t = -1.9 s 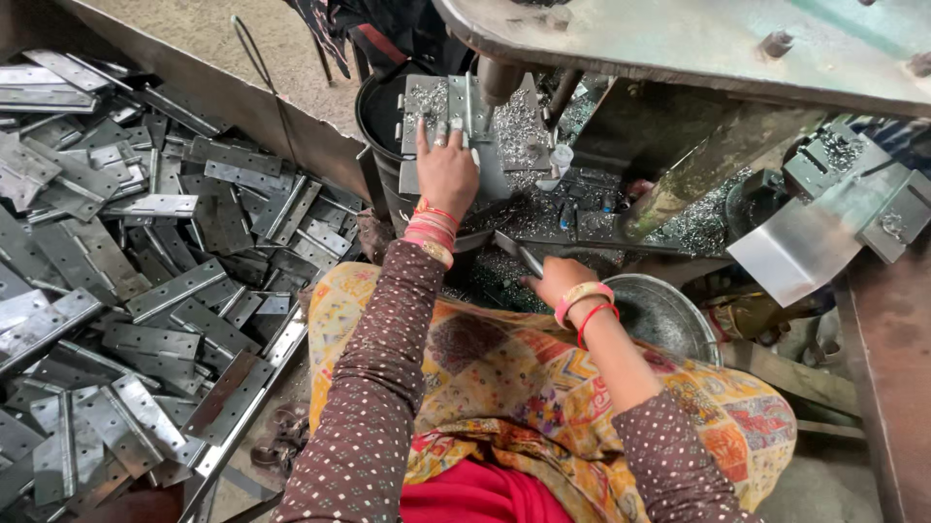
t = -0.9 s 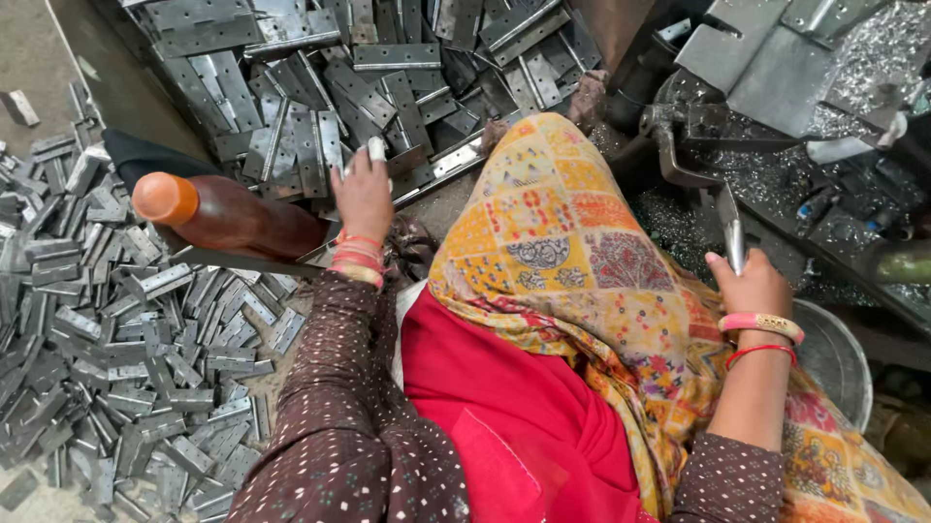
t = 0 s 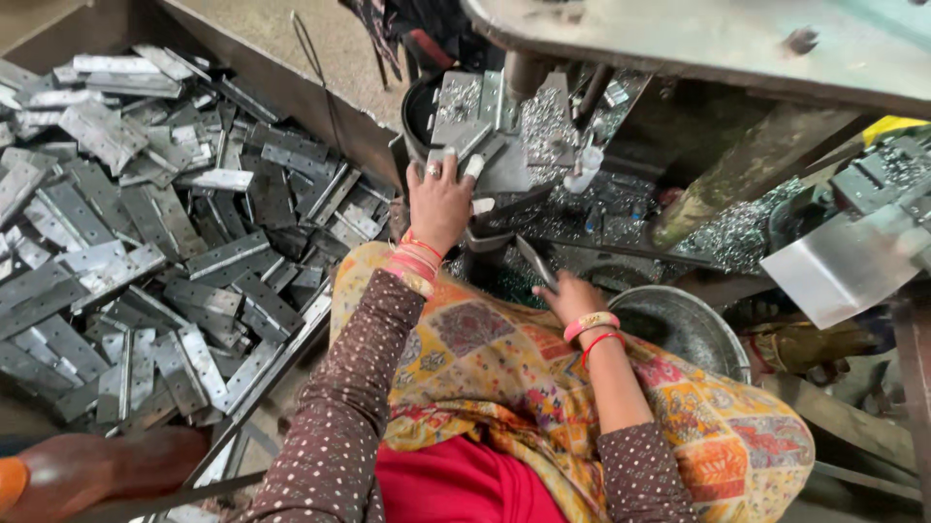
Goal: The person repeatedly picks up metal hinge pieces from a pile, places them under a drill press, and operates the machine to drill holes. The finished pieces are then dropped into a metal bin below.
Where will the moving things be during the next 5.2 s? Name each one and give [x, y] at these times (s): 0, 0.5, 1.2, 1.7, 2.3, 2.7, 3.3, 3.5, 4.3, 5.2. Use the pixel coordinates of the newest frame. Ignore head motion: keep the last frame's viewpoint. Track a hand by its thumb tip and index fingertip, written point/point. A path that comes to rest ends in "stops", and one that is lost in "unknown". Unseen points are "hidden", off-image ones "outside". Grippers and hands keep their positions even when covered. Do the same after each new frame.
bent metal drill press lever: [531, 257] [531, 256] [535, 271] [534, 278] [534, 271] [535, 277] [537, 274] [535, 262] [528, 260] [531, 270]
steel hinge with holes: [474, 148] [497, 168] [492, 152] [492, 141] [498, 119] [501, 130] [500, 104] [497, 116] [500, 165] [499, 151]
left hand: [468, 196]/[466, 183] [503, 213]/[488, 203] [495, 194]/[487, 185] [500, 170]/[485, 165] [502, 163]/[499, 161] [508, 181]/[498, 184] [499, 149]/[493, 153] [499, 166]/[491, 165] [487, 180]/[488, 169] [502, 185]/[489, 175]
right hand: [536, 290]/[561, 290] [532, 291]/[564, 290] [541, 303]/[562, 302] [540, 310]/[557, 310] [543, 300]/[567, 302] [541, 309]/[561, 310] [543, 304]/[564, 306] [542, 291]/[567, 291] [534, 281]/[554, 278] [536, 303]/[555, 305]

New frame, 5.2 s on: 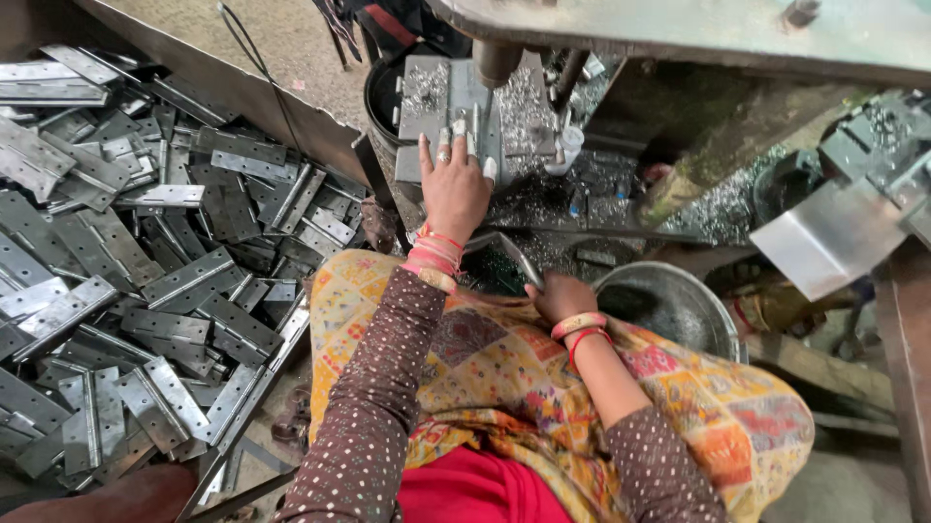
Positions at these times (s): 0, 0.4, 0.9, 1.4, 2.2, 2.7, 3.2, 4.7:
bent metal drill press lever: [516, 256] [520, 247] [518, 259] [518, 265] [519, 259] [524, 241] [524, 254] [519, 229]
steel hinge with holes: [474, 135] [476, 140] [474, 133] [470, 122] [478, 102] [477, 96] [476, 83] [474, 75]
steel hinge with holes: [163, 333] [163, 333] [163, 333] [163, 333] [163, 333] [163, 333] [163, 333] [137, 339]
left hand: [480, 171]/[465, 161] [482, 185]/[470, 173] [481, 181]/[467, 169] [478, 166]/[467, 156] [493, 221]/[487, 206] [477, 137]/[467, 146] [478, 128]/[467, 134] [212, 323]/[167, 325]
right hand: [524, 289]/[543, 289] [536, 283]/[557, 287] [528, 287]/[546, 287] [528, 285]/[551, 281] [524, 292]/[542, 293] [531, 272]/[555, 270] [534, 283]/[551, 281] [531, 263]/[560, 259]

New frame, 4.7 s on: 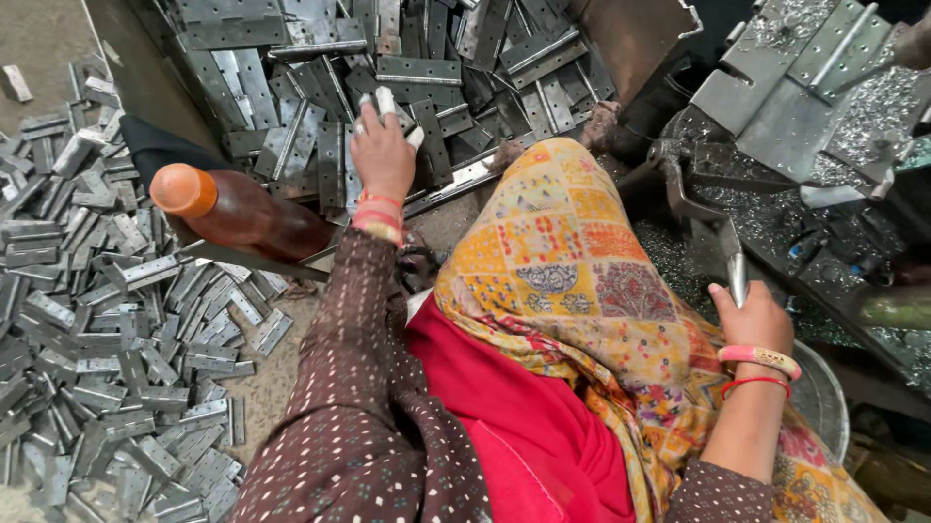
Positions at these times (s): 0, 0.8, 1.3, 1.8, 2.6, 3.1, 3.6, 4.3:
bent metal drill press lever: [729, 247] [728, 270] [724, 262] [717, 262] [710, 269] [722, 257] [699, 267] [705, 268]
steel hinge with holes: [367, 105] [517, 138] [864, 158] [847, 131] [839, 102] [840, 107] [855, 90] [875, 72]
left hand: [414, 133]/[384, 109] [528, 123]/[524, 95] [737, 195]/[753, 151] [756, 176]/[753, 168] [773, 145]/[766, 136] [768, 153]/[761, 144] [765, 152]/[762, 140] [782, 141]/[772, 143]
right hand: [714, 286]/[744, 303] [712, 302]/[739, 314] [704, 296]/[726, 311] [700, 298]/[720, 317] [699, 299]/[718, 312] [708, 296]/[729, 312] [687, 300]/[701, 309] [689, 299]/[705, 305]

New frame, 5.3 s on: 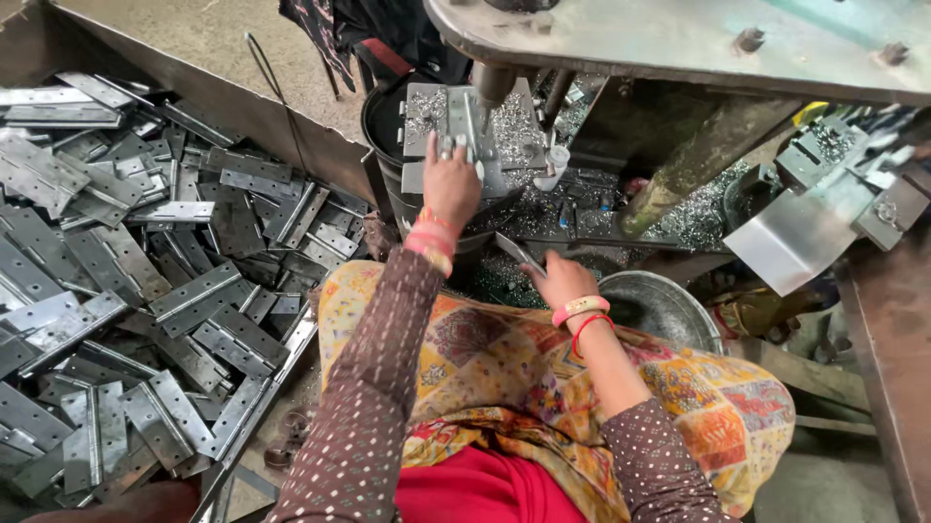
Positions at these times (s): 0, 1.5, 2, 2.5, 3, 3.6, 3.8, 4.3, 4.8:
steel hinge with holes: [468, 126] [469, 156] [474, 152] [469, 132] [470, 121] [468, 115] [470, 102] stops
steel hinge with holes: [240, 346] [240, 346] [240, 346] [240, 346] [240, 346] [240, 346] [240, 346] [240, 346] [246, 328]
left hand: [478, 166]/[470, 162] [482, 192]/[467, 190] [473, 187]/[465, 183] [472, 183]/[463, 177] [477, 162]/[472, 162] [471, 160]/[465, 165] [471, 152]/[463, 154] [369, 227]/[363, 206] [242, 308]/[210, 290]
right hand: [525, 273]/[549, 273] [515, 288]/[540, 292] [522, 290]/[540, 295] [523, 296]/[537, 293] [525, 284]/[547, 286] [527, 285]/[550, 284] [523, 291]/[545, 291] [530, 268]/[550, 267] [527, 265]/[550, 266]

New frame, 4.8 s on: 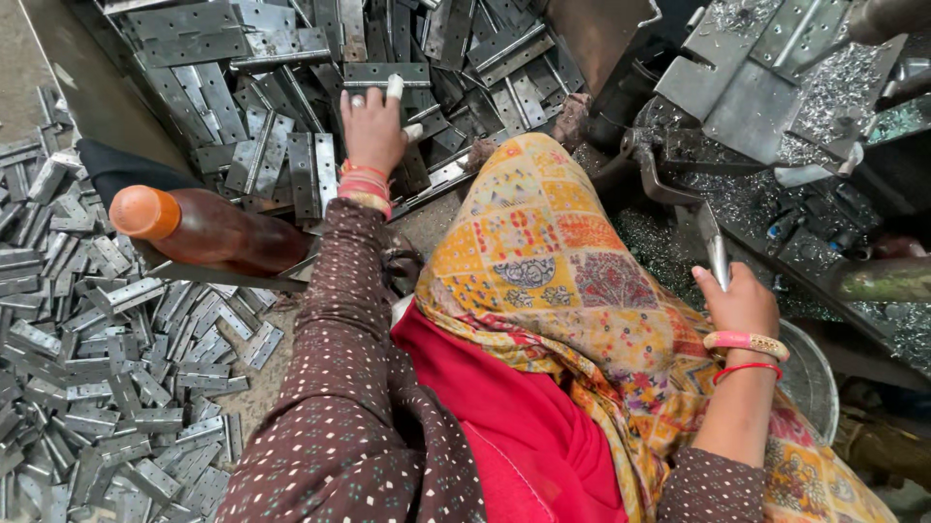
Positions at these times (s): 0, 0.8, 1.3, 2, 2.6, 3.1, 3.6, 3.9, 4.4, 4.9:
bent metal drill press lever: [707, 232] [698, 247] [687, 245] [689, 249] [689, 244] [675, 248] [668, 258] [672, 259] [679, 248] [701, 240]
steel hinge with holes: [403, 154] [740, 118] [725, 165] [764, 124] [763, 96] [781, 67] [787, 60] [791, 68] [826, 16] [767, 131]
left hand: [406, 132]/[391, 98] [673, 163]/[698, 148] [684, 200]/[688, 185] [721, 170]/[706, 165] [719, 146]/[705, 137] [734, 132]/[716, 124] [739, 127]/[727, 122] [734, 132]/[722, 126] [749, 95]/[727, 102] [702, 182]/[703, 169]
right hand: [698, 269]/[718, 285] [683, 281]/[706, 292] [673, 281]/[696, 294] [673, 285]/[701, 301] [677, 281]/[698, 295] [662, 285]/[680, 291] [660, 293]/[678, 303] [661, 291]/[678, 302] [658, 284]/[673, 295] [724, 259]/[745, 265]

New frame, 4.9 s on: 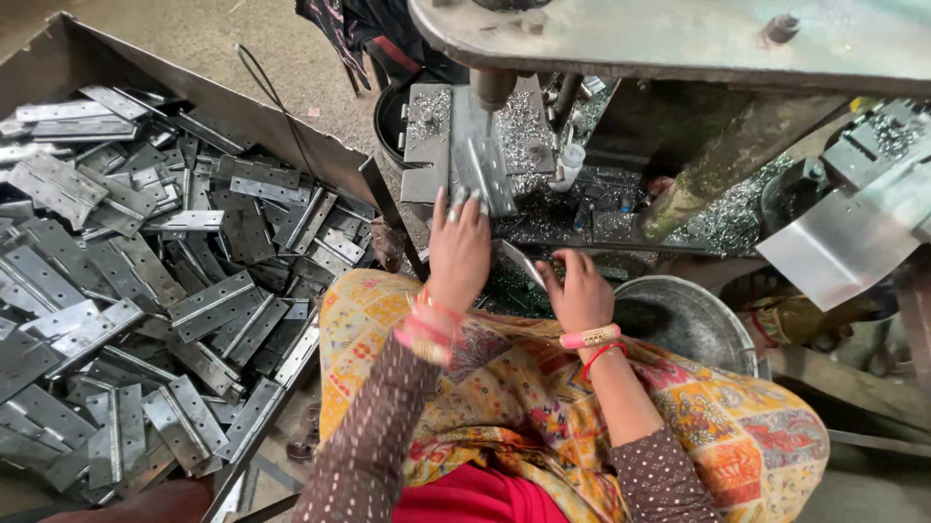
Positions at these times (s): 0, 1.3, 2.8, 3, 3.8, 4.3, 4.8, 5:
bent metal drill press lever: [516, 259] [517, 261] [529, 262] [532, 260] [529, 269] [527, 242] stops
steel hinge with holes: [482, 174] [474, 158] [474, 121] [470, 105] [461, 104] [461, 94] stops
steel hinge with holes: [185, 423] [185, 423] [185, 423] [185, 423] [185, 423] [185, 423] [186, 404] [180, 402]
left hand: [483, 222]/[479, 212] [486, 190]/[468, 190] [482, 167]/[479, 167] [480, 171]/[476, 175] [476, 157]/[473, 154] [251, 352]/[221, 351] [227, 393]/[178, 400] [238, 387]/[180, 404]
right hand: [539, 262]/[557, 255] [525, 292]/[553, 291] [539, 294]/[560, 289] [539, 299]/[557, 293] [538, 296]/[559, 291] [539, 269]/[556, 258] stops

